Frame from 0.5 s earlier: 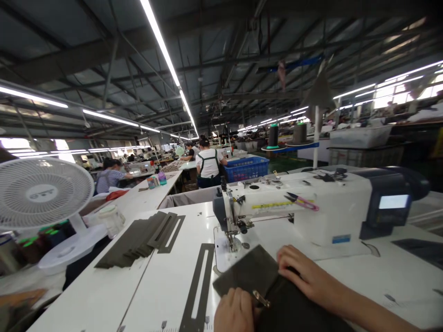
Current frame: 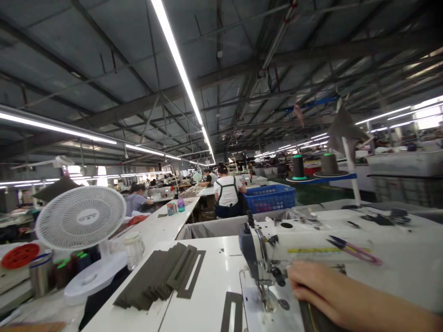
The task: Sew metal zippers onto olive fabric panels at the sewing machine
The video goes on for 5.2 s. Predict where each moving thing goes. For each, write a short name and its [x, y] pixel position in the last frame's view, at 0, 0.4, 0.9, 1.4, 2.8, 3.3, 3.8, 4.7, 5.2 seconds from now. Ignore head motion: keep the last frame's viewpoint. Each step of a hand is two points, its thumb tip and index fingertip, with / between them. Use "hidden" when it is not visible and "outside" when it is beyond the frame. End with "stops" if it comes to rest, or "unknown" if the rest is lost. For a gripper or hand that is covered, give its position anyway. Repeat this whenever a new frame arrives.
olive fabric panel with metal zipper: [318, 319] outside outside outside outside outside outside outside outside
slotted olive zipper facing strip: [233, 314] [233, 314] [233, 314] [233, 314] [233, 314] [233, 314] outside outside [292, 300]
right hand: [295, 290]/[300, 304] outside [320, 319]/[333, 325] [324, 298]/[335, 308] outside/[287, 315] outside/[287, 318] outside/[285, 324] outside/[278, 323] outside/[274, 311]

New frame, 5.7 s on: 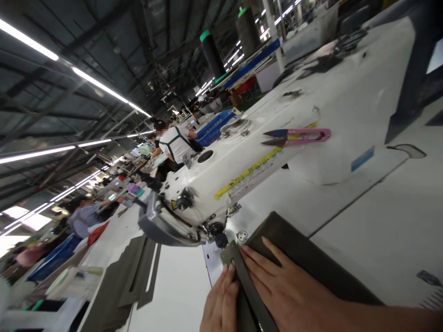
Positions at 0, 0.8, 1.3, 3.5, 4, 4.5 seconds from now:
olive fabric panel with metal zipper: [298, 272] [266, 253] [269, 252] [271, 256] [265, 250] [261, 236]
slotted olive zipper facing strip: [245, 288] [227, 286] [226, 280] [240, 297] [229, 280] [228, 264]
left hand: [236, 305]/[240, 282] [231, 269]/[237, 264] [226, 274]/[235, 266] [252, 288]/[244, 275] [236, 272]/[237, 263] [230, 273]/[234, 257]
right hand: [252, 302]/[233, 267] [259, 273]/[224, 265] [258, 273]/[226, 264] unknown

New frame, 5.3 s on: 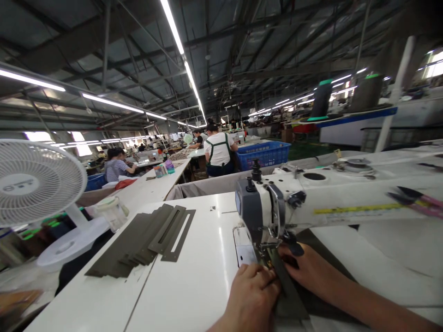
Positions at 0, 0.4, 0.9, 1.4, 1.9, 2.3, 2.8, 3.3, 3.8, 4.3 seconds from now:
olive fabric panel with metal zipper: [311, 272] [315, 268] [316, 270] [317, 262] [312, 252] [307, 250] [306, 243] stops
slotted olive zipper facing strip: [285, 281] [286, 279] [280, 278] [281, 268] [275, 261] [274, 262] [271, 258] stops
left hand: [281, 291]/[285, 289] [277, 295]/[287, 293] [265, 299]/[279, 287] [274, 283]/[282, 287] [267, 266]/[270, 268] [266, 268]/[267, 274] [267, 263]/[266, 265] [264, 264]/[264, 265] [261, 267]/[262, 268] [263, 268]/[262, 268]
right hand: [281, 258]/[278, 267] [281, 246]/[281, 254] [304, 313]/[276, 291] [298, 298]/[271, 284] [293, 276]/[270, 266] [291, 269]/[272, 270] [285, 258]/[273, 263] [283, 257]/[275, 263] stops

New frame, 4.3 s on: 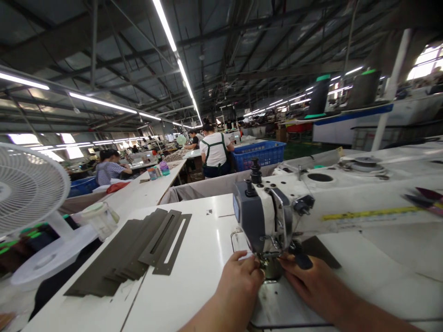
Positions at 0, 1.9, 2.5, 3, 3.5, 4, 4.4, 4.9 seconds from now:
olive fabric panel with metal zipper: [309, 249] [338, 294] [340, 314] [341, 329] [336, 315] [345, 322] outside [337, 317]
slotted olive zipper facing strip: [271, 267] [321, 264] [317, 272] [313, 277] [324, 267] [332, 266] [330, 260] [326, 258]
left hand: [265, 279]/[263, 279] [267, 296]/[277, 310] unknown

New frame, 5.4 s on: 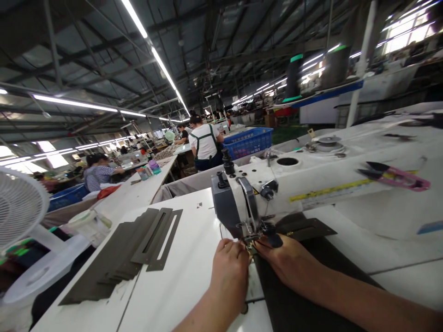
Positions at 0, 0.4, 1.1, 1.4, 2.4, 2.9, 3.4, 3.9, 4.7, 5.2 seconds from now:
olive fabric panel with metal zipper: [305, 272] [304, 282] outside outside [313, 274] [314, 299] [319, 298] [307, 286] [327, 304] [307, 282]
slotted olive zipper facing strip: [296, 231] [288, 237] [308, 320] [306, 306] [259, 271] [274, 304] [276, 303] [276, 300] [280, 308] [277, 305]
left hand: [245, 253]/[250, 261] [246, 260]/[250, 262] [270, 310]/[279, 297] [291, 327]/[296, 311] [252, 287]/[258, 287] [265, 303]/[269, 277] [265, 306]/[270, 281] [249, 298]/[253, 262] [253, 287]/[266, 270] [256, 289]/[264, 272]
right hand: [265, 250]/[252, 255] [283, 253]/[269, 239] [313, 331]/outside [307, 311]/[321, 328] unknown

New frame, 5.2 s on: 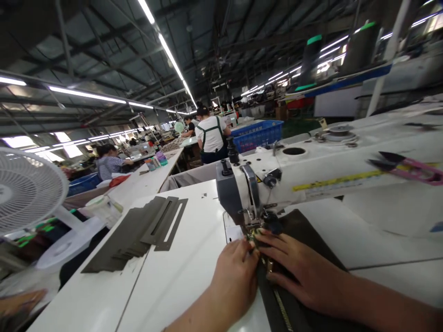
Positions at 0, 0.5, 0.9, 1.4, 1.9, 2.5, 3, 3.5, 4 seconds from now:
olive fabric panel with metal zipper: [305, 267] [302, 265] [297, 255] [290, 247] [289, 244] [287, 243] [294, 240] [291, 239] [288, 231]
slotted olive zipper facing strip: [273, 286] [270, 278] [266, 267] [266, 259] [265, 258] [264, 255] [258, 248] [255, 242] [254, 238]
left hand: [255, 271]/[264, 257] [262, 268]/[265, 265] [256, 254]/[260, 251] [250, 255]/[258, 252] [255, 258]/[261, 254] [250, 262]/[262, 256] [258, 274]/[263, 270] [257, 261]/[261, 260] [250, 252]/[255, 251]
right hand: [271, 266]/[258, 253] [276, 266]/[259, 248] [268, 248]/[252, 236] [261, 239]/[251, 237] [258, 238]/[253, 239] [263, 236]/[257, 238] [277, 268]/[254, 263] [276, 260]/[256, 255] [266, 253]/[254, 243]

